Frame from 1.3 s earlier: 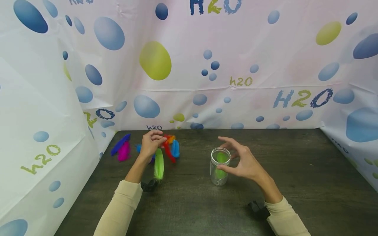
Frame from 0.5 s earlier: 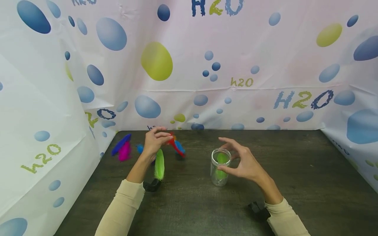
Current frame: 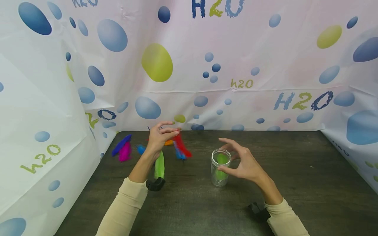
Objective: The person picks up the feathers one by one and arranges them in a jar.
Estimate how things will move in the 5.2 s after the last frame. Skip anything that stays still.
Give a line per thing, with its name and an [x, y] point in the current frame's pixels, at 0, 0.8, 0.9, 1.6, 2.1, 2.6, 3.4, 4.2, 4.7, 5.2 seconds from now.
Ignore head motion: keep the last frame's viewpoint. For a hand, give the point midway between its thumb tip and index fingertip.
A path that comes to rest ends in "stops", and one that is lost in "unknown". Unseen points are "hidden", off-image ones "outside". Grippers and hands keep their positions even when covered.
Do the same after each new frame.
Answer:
long red feather: [181, 146] [192, 141] [193, 141] [202, 141] [209, 141] [217, 146] [217, 149] [218, 153] [219, 155] [218, 171]
left hand: [175, 127] [188, 121] [190, 121] [199, 119] [207, 119] [213, 123] [215, 129] [218, 134] [220, 137] [221, 138]

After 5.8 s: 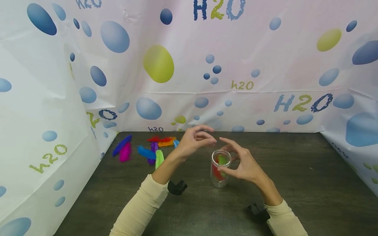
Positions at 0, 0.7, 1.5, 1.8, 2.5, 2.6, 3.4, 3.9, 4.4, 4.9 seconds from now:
light blue feather: [177, 144] [177, 144] [177, 144] [177, 144] [177, 144] [177, 144] [177, 144] [177, 144] [181, 153] [180, 154]
left hand: [213, 136] [196, 140] [177, 139] [177, 138] [175, 139] [175, 139] [178, 140] stops

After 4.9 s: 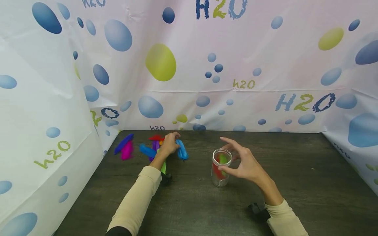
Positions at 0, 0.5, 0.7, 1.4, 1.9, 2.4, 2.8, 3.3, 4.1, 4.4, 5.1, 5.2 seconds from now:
light blue feather: [182, 150] [183, 152] [183, 152] [183, 154] [182, 155] [182, 152] [182, 151] [184, 149] [187, 142] [191, 139] [206, 133] [208, 133]
left hand: [180, 142] [180, 142] [180, 142] [180, 141] [178, 140] [180, 136] [180, 134] [181, 130] [182, 120] [184, 117] [195, 111] [197, 111]

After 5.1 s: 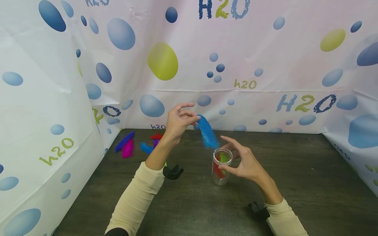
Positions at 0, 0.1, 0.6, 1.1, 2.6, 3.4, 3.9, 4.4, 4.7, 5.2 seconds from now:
light blue feather: [207, 132] [210, 132] [214, 136] [217, 142] [220, 154] [220, 155] [222, 167] stops
left hand: [196, 111] [199, 111] [205, 115] [209, 121] [219, 137] [219, 138] [217, 138] [204, 137] [196, 139] [185, 141]

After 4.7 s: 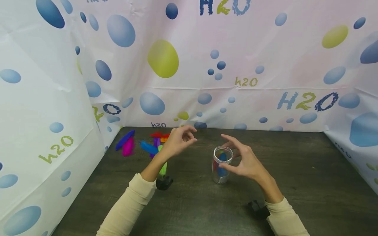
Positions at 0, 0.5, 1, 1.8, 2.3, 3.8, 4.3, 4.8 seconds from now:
left hand: [196, 137] [186, 140] [174, 137] [162, 141] [161, 143] [161, 137] [169, 133] [174, 134]

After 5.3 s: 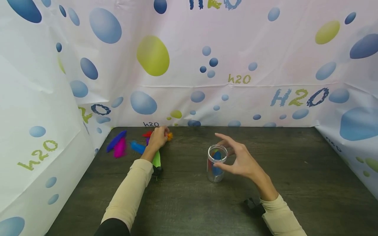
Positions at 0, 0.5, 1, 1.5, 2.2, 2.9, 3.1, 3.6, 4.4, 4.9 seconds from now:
fluffy red feather: [149, 134] [150, 133] [147, 135] [152, 136] [161, 139] [168, 138] [172, 140] [183, 146] [189, 142] [199, 138]
left hand: [166, 134] [167, 136] [166, 133] [164, 129] [165, 121] [171, 116] [175, 116] [182, 116] [190, 113] [197, 112]

